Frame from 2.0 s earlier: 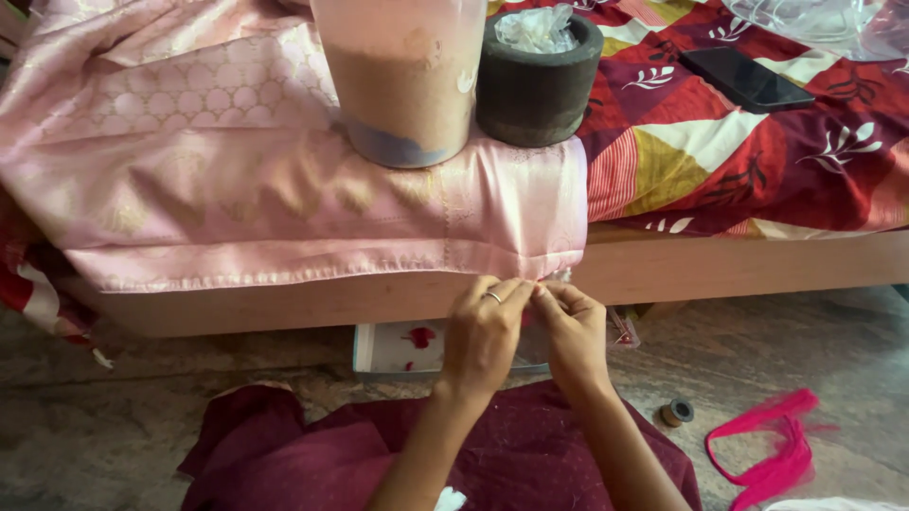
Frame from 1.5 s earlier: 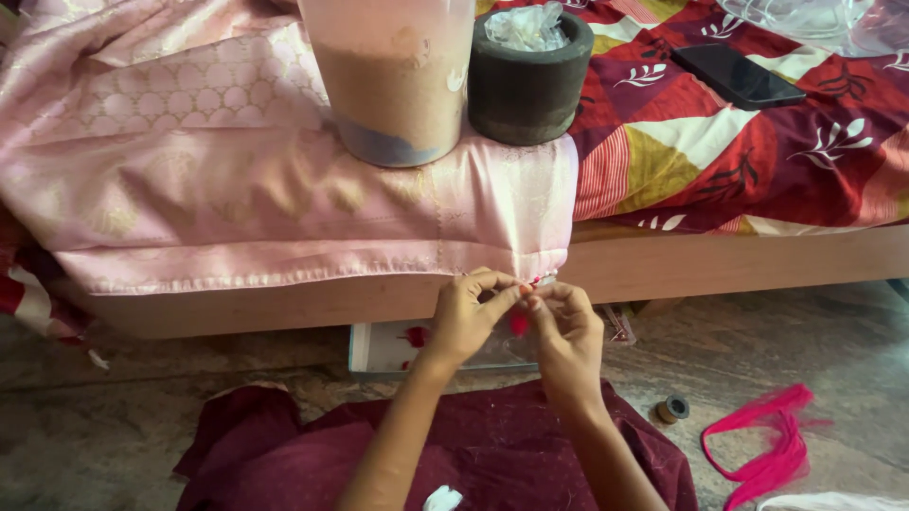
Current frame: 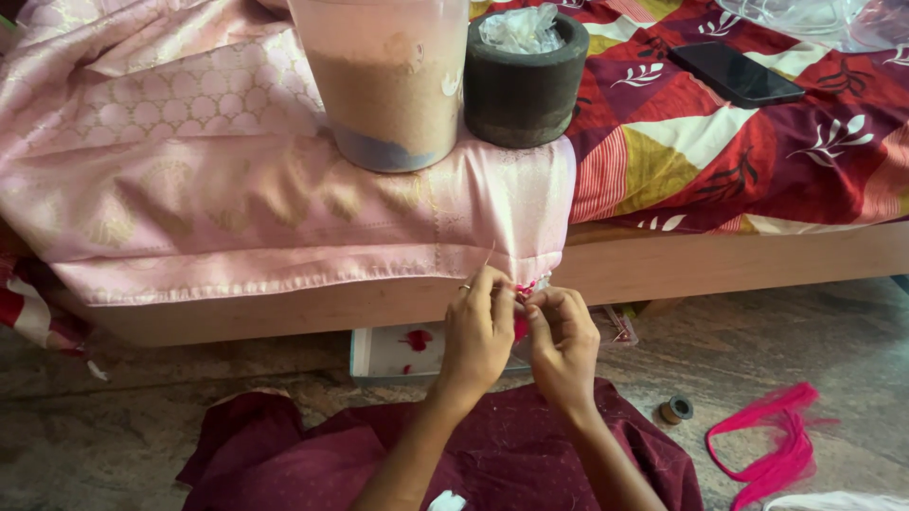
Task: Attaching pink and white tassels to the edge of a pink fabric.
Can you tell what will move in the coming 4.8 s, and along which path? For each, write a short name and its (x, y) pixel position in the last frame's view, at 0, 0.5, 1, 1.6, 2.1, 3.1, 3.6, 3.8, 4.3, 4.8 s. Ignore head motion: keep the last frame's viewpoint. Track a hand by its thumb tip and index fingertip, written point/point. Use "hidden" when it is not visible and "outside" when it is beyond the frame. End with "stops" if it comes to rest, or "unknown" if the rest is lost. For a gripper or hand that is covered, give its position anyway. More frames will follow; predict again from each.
pink satin fabric: (273, 193) (270, 196) (268, 197) (271, 190) (273, 197) (276, 198) (310, 203) stops
short pink thread bundle: (520, 325) (522, 319) (520, 323) (513, 316) (518, 317) (504, 304) (510, 286) (519, 296) (515, 297) (516, 316)
black-handled scissors: hidden hidden hidden hidden hidden hidden hidden outside (604, 492) (584, 389)
left hand: (510, 287)/(507, 290) (518, 292)/(520, 285) (523, 289)/(512, 284) (514, 281)/(510, 279) (516, 268)/(535, 287) (509, 299)/(502, 271) (514, 271)/(479, 277) (493, 272)/(480, 283) (479, 268)/(486, 279) (479, 278)/(485, 287)
right hand: (535, 308)/(531, 304) (536, 293)/(536, 282) (533, 289)/(528, 280) (539, 294)/(537, 290) (555, 278)/(553, 277) (540, 339)/(535, 334) unknown

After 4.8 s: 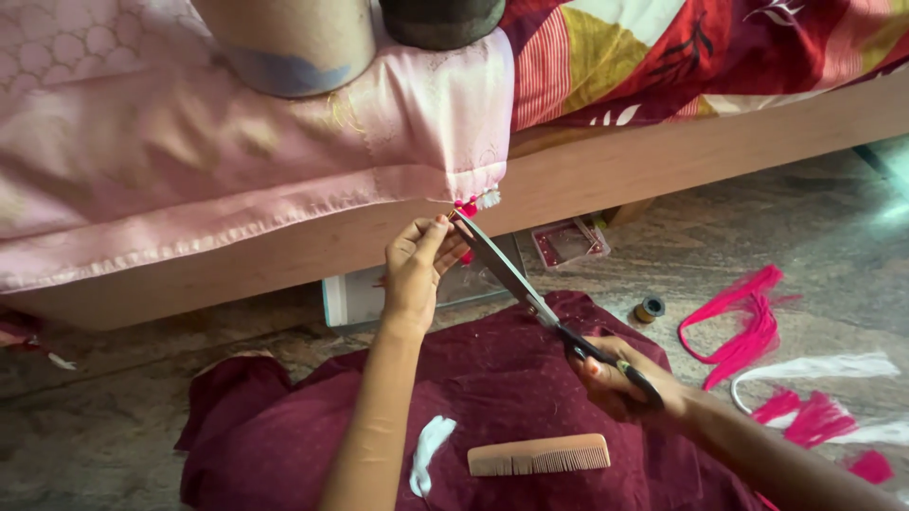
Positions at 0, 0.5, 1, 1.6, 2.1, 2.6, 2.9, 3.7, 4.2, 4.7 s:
pink satin fabric: (199, 142) (199, 142) (199, 142) (199, 142) (199, 168) (198, 153) (198, 156) (201, 140) stops
short pink thread bundle: (467, 248) (466, 248) (466, 250) (467, 252) (467, 252) (467, 252) (467, 252) (458, 270) (473, 271) (485, 271)
black-handled scissors: (547, 315) (547, 313) (547, 316) (570, 378) (597, 411) (621, 298) (618, 278) (594, 246) (584, 240) (604, 240)
left hand: (439, 220)/(447, 230) (442, 226)/(448, 236) (444, 229)/(447, 239) (431, 230)/(428, 215) (469, 219)/(483, 225) (469, 214)/(486, 225) (474, 217)/(490, 227) (467, 233)/(486, 238) (463, 236)/(481, 234) (462, 232)/(477, 232)
right hand: (590, 364)/(597, 379) (577, 360)/(582, 366) (576, 362)/(581, 368) (606, 432)/(601, 423) (636, 471)/(631, 459) (657, 353)/(671, 334) (659, 334)/(685, 301) (645, 301)/(673, 258) (620, 287)/(626, 237) (629, 282)/(644, 242)

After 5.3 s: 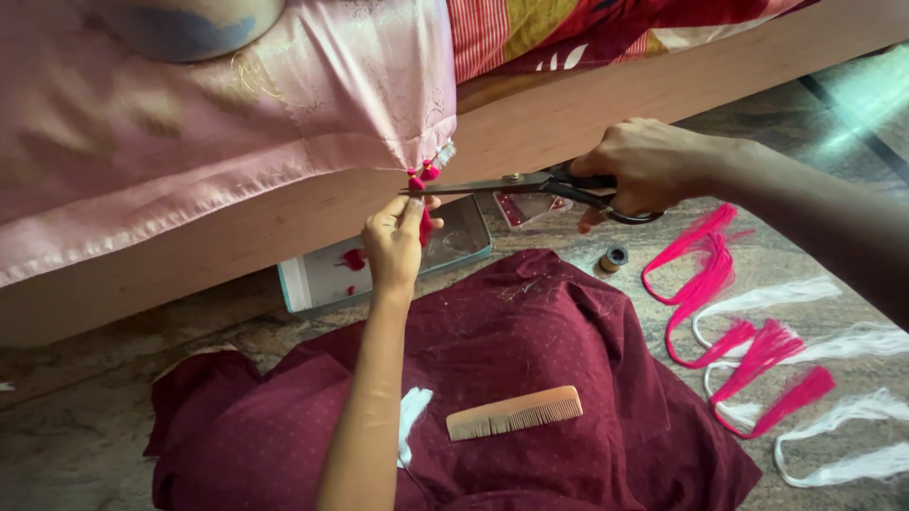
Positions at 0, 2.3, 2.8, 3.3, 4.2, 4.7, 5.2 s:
pink satin fabric: (125, 116) (125, 116) (125, 116) (125, 116) (125, 116) (125, 116) (85, 137)
short pink thread bundle: (425, 224) (380, 276) (371, 281) (362, 271) (402, 349) (314, 429) (314, 429)
left hand: (417, 196)/(430, 194) (394, 256)/(412, 253) (395, 259)/(413, 257) (386, 254)/(403, 250) (380, 272)/(375, 277) (395, 238)/(392, 221) (420, 194)/(427, 189)

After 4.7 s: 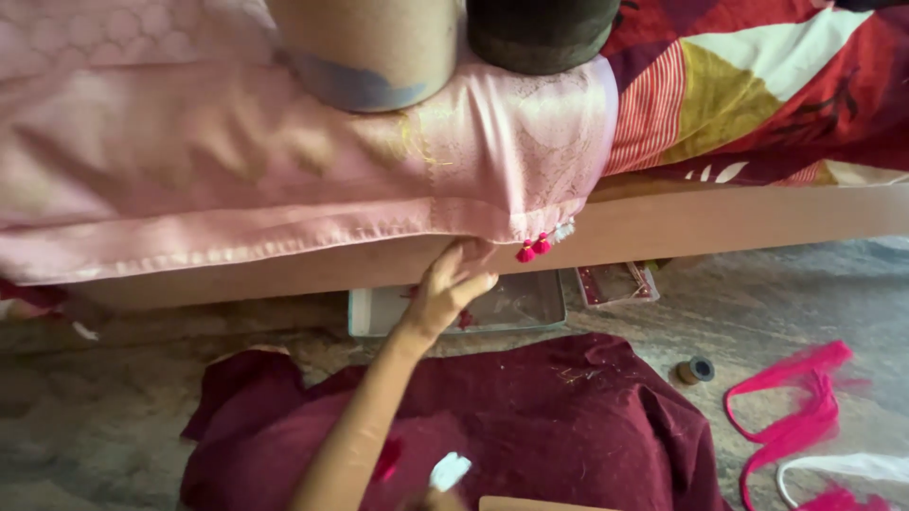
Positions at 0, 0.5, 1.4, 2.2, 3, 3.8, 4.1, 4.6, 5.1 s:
pink satin fabric: (259, 139) (253, 129) (216, 137) (222, 133) (211, 130) (210, 122) (215, 123) (206, 127) (215, 133)
left hand: (487, 274)/(485, 254) (532, 240)/(539, 235) (530, 254)/(535, 255) (530, 236)/(544, 241) (510, 250)/(526, 243) (528, 221)/(547, 221) (571, 245)/(583, 245) (571, 285)/(573, 277) (555, 251)/(564, 254)

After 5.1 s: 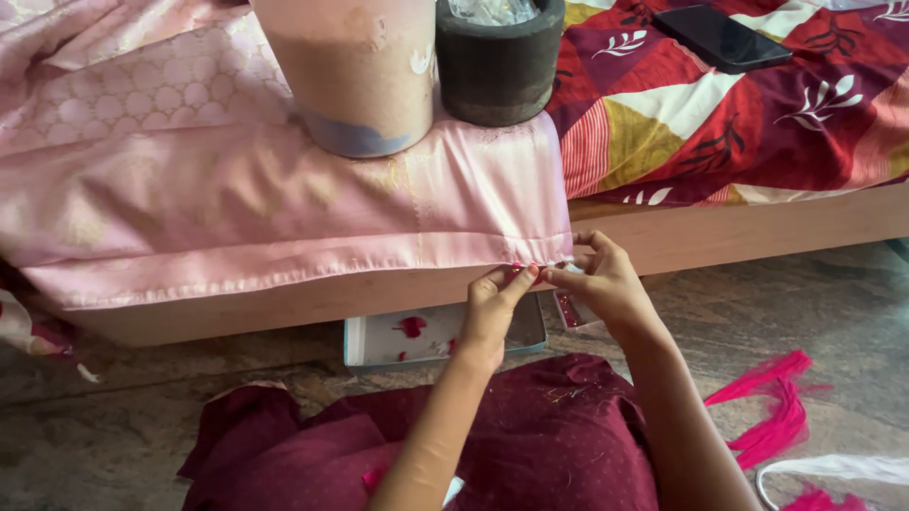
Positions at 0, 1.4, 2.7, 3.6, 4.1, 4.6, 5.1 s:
pink satin fabric: (249, 183) (252, 184) (255, 195) (254, 194) (255, 191) (254, 189) (254, 201)
left hand: (531, 269)/(540, 272) (523, 283)/(523, 275) (486, 248)/(482, 249) (485, 246)/(483, 242) (488, 245)/(483, 241) (472, 286)/(482, 278) (496, 269)/(500, 269)
right hand: (549, 272)/(560, 243) (585, 253)/(583, 245) (569, 219)/(567, 224) (572, 221)/(570, 228) (574, 223)/(572, 227) (611, 238)/(597, 254) (568, 305)/(560, 321)

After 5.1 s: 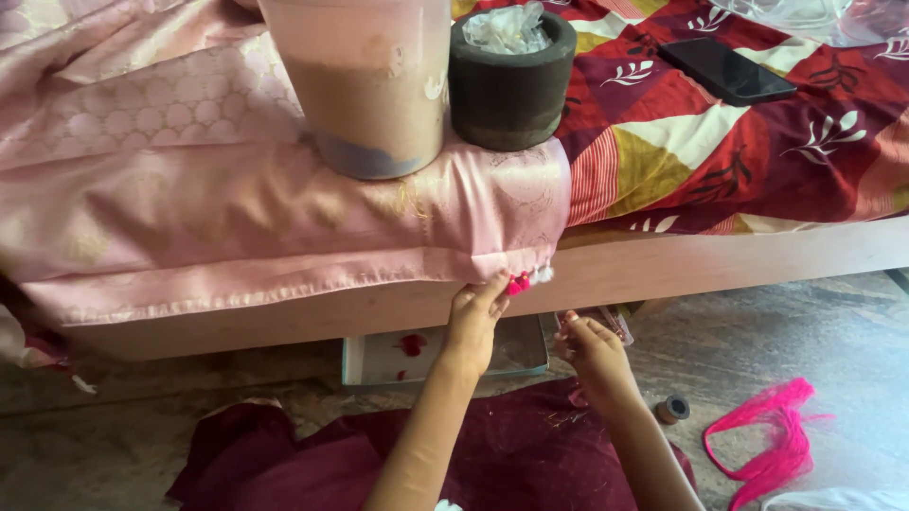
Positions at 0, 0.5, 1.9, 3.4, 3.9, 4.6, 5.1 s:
pink satin fabric: (259, 203) (283, 167) stops
short pink thread bundle: (389, 490) (389, 490) (393, 501) (351, 502) stops
peach comb: hidden outside outside hidden (629, 426) (606, 401) (634, 404)
short white thread bundle: (447, 505) (447, 505) (464, 489) (667, 398) (634, 446) (626, 441) (610, 447)
left hand: (500, 276)/(504, 276) (488, 354)/(493, 345) outside (612, 433)/(619, 428) (574, 479)/(586, 476) (571, 477)/(584, 475) (543, 476)/(557, 473)
right hand: (572, 314)/(564, 330) (547, 381)/(540, 392) outside unknown

